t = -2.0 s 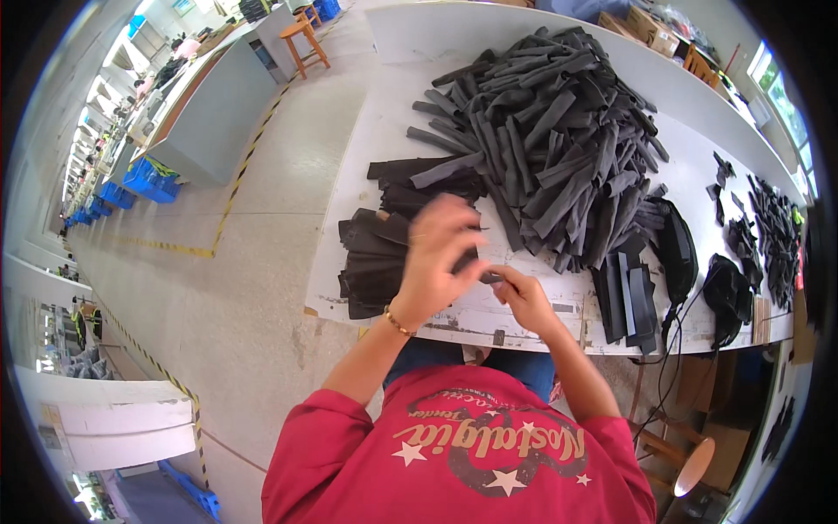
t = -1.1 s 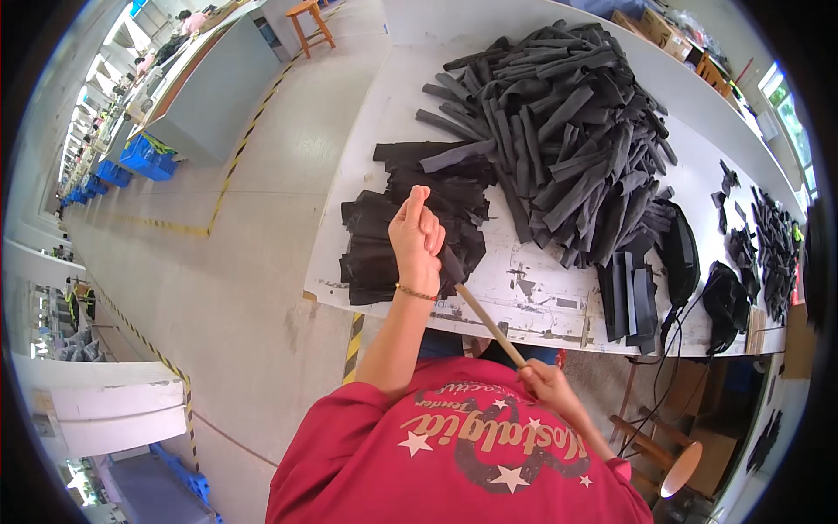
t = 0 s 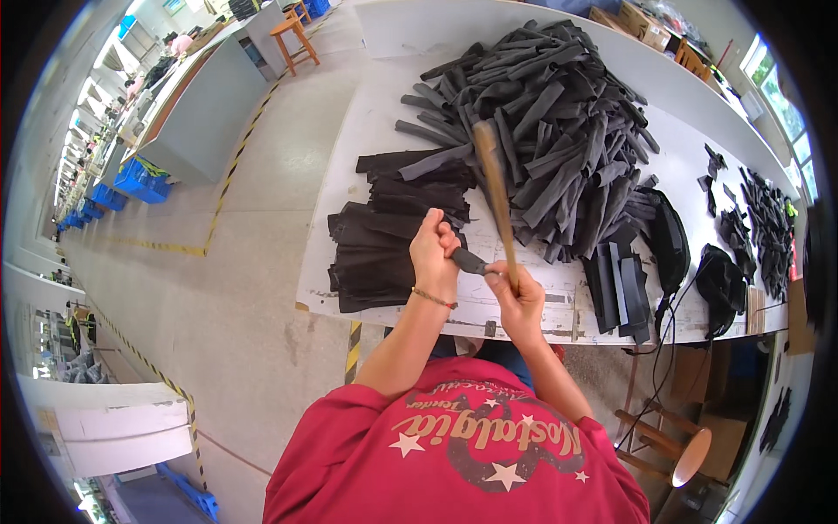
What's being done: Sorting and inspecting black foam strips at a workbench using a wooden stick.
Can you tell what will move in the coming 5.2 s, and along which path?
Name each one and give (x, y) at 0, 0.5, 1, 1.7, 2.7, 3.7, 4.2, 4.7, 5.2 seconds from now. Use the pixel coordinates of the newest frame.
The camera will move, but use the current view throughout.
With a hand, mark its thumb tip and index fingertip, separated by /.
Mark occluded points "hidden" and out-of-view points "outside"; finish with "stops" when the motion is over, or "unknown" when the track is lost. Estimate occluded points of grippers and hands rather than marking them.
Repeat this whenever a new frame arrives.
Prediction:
wooden stick: (500, 203) (531, 135) (553, 102) (539, 107) (490, 255) (435, 260) (495, 331) (466, 313) (462, 265)
dark grey fabric strip: (466, 259) (525, 250) (528, 241) (512, 223) (526, 155) stops
dark grey fabric strip: hidden hidden hidden hidden (416, 241) (430, 255) (467, 292) (433, 270) (427, 227)
left hand: (432, 209)/(440, 214) (524, 273)/(525, 283) (487, 248)/(489, 253) (428, 196)/(439, 205) (417, 234)/(412, 230) (415, 231)/(427, 227) (356, 200)/(378, 186) (410, 230)/(431, 244) (399, 210)/(417, 221)
right hand: (489, 279)/(490, 266) (547, 221)/(545, 225) (557, 183)/(551, 195) (537, 185)/(536, 187) (548, 284)/(545, 275) (464, 299)/(463, 291) (506, 354)/(499, 354) (491, 353)/(486, 349) (497, 320)/(509, 293)

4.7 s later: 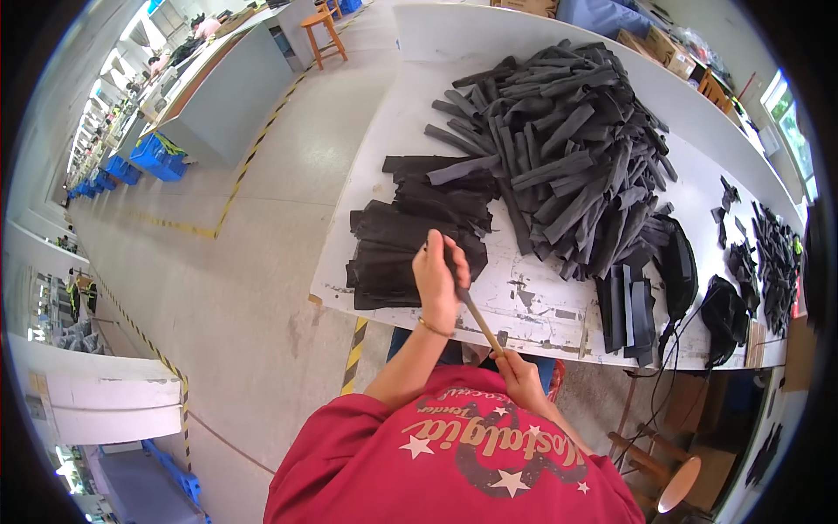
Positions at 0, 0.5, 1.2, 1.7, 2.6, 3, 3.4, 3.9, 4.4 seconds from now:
wooden stick: (479, 318) (482, 270) (540, 197) (577, 165) (521, 185) (486, 211) (509, 192) (502, 193) (661, 182)
dark grey fabric strip: (453, 272) (456, 229) (495, 274) (540, 264) (530, 263) (534, 264) (530, 266) (527, 262) (522, 271)
left hand: (435, 231)/(454, 247) (425, 209)/(443, 222) (437, 215)/(454, 229) (522, 280)/(518, 302) (514, 260)/(512, 253) (515, 269)/(515, 262) (508, 268)/(509, 262) (503, 269)/(502, 259) (503, 269)/(500, 251)
right hand: (500, 360)/(496, 356) (512, 327)/(525, 302) (517, 282)/(515, 272) (552, 243)/(546, 249) (548, 260)/(549, 252) (540, 264)/(544, 254) (535, 269)/(538, 262) (524, 267)/(527, 263) (603, 230)/(599, 230)

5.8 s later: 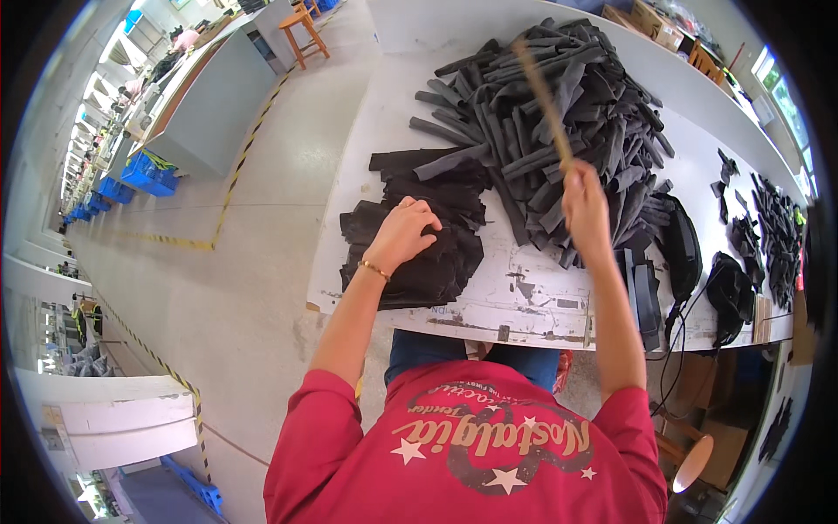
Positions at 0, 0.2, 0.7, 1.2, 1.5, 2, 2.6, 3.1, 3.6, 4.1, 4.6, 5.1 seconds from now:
wooden stick: (546, 105) (515, 215) (492, 262) (445, 239) (477, 296) (483, 299) (488, 301) (504, 297) (506, 168) (647, 113) (510, 131) (581, 79)
dark grey fabric strip: (426, 236) (427, 235) (443, 243) (442, 239) (453, 254) (467, 253) (470, 257) (445, 244) (484, 248) (556, 239) (506, 251) (529, 191)
left hand: (434, 231)/(436, 224) (431, 231)/(431, 227) (460, 238)/(459, 235) (427, 216)/(440, 218) (438, 208)/(448, 216) (455, 196)/(466, 207) (457, 218)/(474, 222) (406, 199)/(420, 203) (452, 206)/(460, 205) (535, 303)/(538, 319) (491, 200)/(500, 210) (410, 180)/(423, 184)
right hand: (577, 167)/(572, 162) (561, 263)/(552, 259) (527, 288)/(524, 275) (477, 292)/(473, 279) (490, 328)/(488, 338) (495, 339)/(495, 352) (501, 335)/(498, 350) (539, 360)/(543, 373) (508, 252)/(510, 249) (592, 184)/(584, 186) (537, 221)/(532, 225) (575, 147)/(570, 153)

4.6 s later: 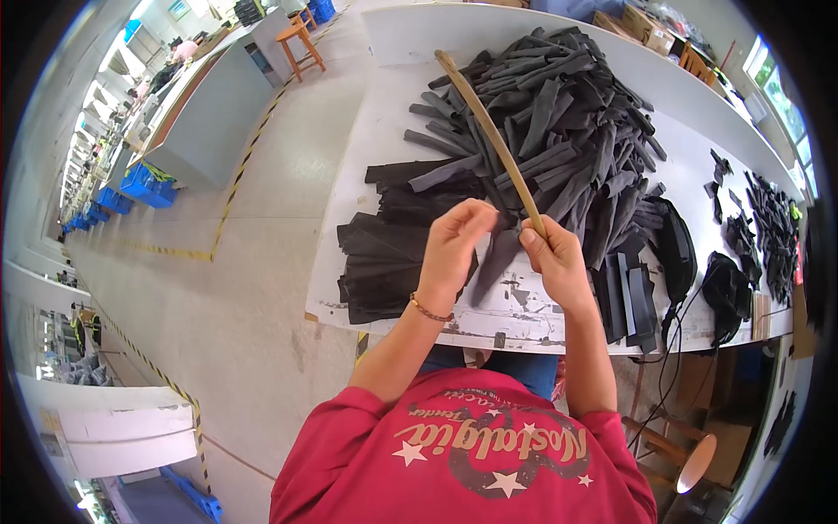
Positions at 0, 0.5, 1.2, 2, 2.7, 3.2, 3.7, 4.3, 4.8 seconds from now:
wooden stick: (498, 141) (566, 88) (505, 259) (440, 256) (479, 312) (491, 307) (491, 327) (480, 326) (507, 235)
dark grey fabric strip: (498, 259) (513, 199) (530, 139) stops
dark grey fabric strip: hidden hidden (426, 237) (437, 256) (461, 264) (462, 256) (451, 272) (447, 267) (453, 249)
left hand: (481, 210)/(490, 219) (402, 192)/(415, 196) (429, 227)/(429, 223) (420, 228)/(432, 228) (451, 215)/(462, 222) (424, 228)/(466, 228) (425, 228)/(447, 237) (430, 239)/(442, 251) (403, 216)/(415, 222)
right hand: (526, 229)/(522, 233) (562, 155)/(557, 161) (559, 288)/(558, 282) (474, 302)/(471, 293) (488, 342)/(485, 348) (504, 346)/(500, 360) (517, 379)/(516, 389) (510, 380)/(513, 388) (510, 309)/(516, 303)

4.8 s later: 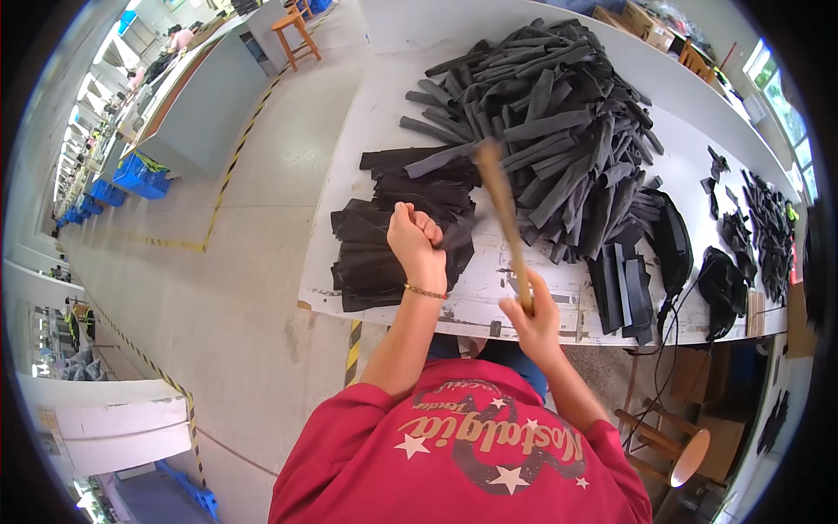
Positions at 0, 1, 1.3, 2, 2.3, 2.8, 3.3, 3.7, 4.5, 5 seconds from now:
wooden stick: (507, 223) (502, 144) (511, 147) (648, 68) (542, 121) (500, 241) (437, 235) (462, 291) (493, 185) (634, 133)
dark grey fabric strip: (452, 236) (489, 250) (501, 248) (571, 131) (549, 146) stops
dark grey fabric strip: hidden hidden hidden hidden (412, 233) (422, 227) (433, 237) (432, 246) (459, 244) (550, 243)
left hand: (401, 202)/(414, 208) (493, 218)/(499, 216) (489, 215)/(495, 221) (486, 267)/(492, 266) (418, 233)/(416, 227) (427, 222)/(428, 218) (428, 218)/(418, 205) (416, 211)/(426, 216) (426, 202)/(434, 202) (520, 319)/(517, 334)
right hand: (509, 297)/(515, 291) (512, 233)/(517, 251) (509, 235)/(510, 245) (609, 97)/(607, 102) (576, 189)/(567, 187) (562, 262)/(560, 254) (488, 278)/(482, 268) (475, 314)/(472, 314) (483, 259)/(485, 255) (594, 180)/(581, 182)

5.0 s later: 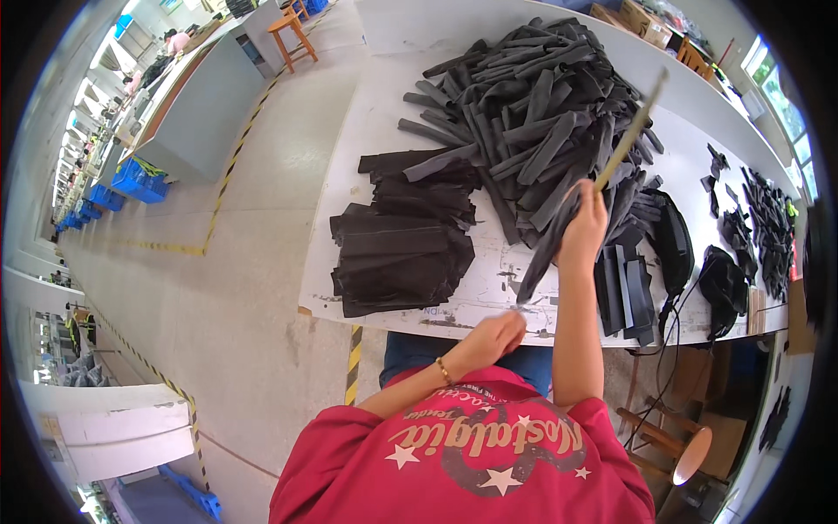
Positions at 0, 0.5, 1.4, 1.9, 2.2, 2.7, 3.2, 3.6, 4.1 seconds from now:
wooden stick: (631, 134) (584, 98) (496, 250) (488, 268) (426, 248) (470, 313) (507, 313) (490, 171) (601, 100)
dark grey fabric strip: (547, 246) (532, 227) (511, 271) stops
dark grey fabric strip: (390, 225) (390, 225) (410, 231) (460, 255) (423, 248) (442, 273) (434, 251) (465, 253) (535, 241)
left hand: (519, 323)/(516, 337) (533, 281)/(536, 283) (413, 238)/(410, 236) (463, 256)/(451, 243) (415, 233)/(428, 230) (408, 220)/(421, 232) (371, 208)/(392, 216) (408, 213)/(427, 219) (519, 308)/(519, 326)
right hand: (591, 182)/(578, 184) (569, 154)/(559, 173) (556, 275)/(555, 266) (493, 278)/(487, 263) (467, 291)/(464, 280) (489, 349)/(490, 354) (547, 366)/(551, 369) (486, 254)/(485, 251) (566, 165)/(554, 176)

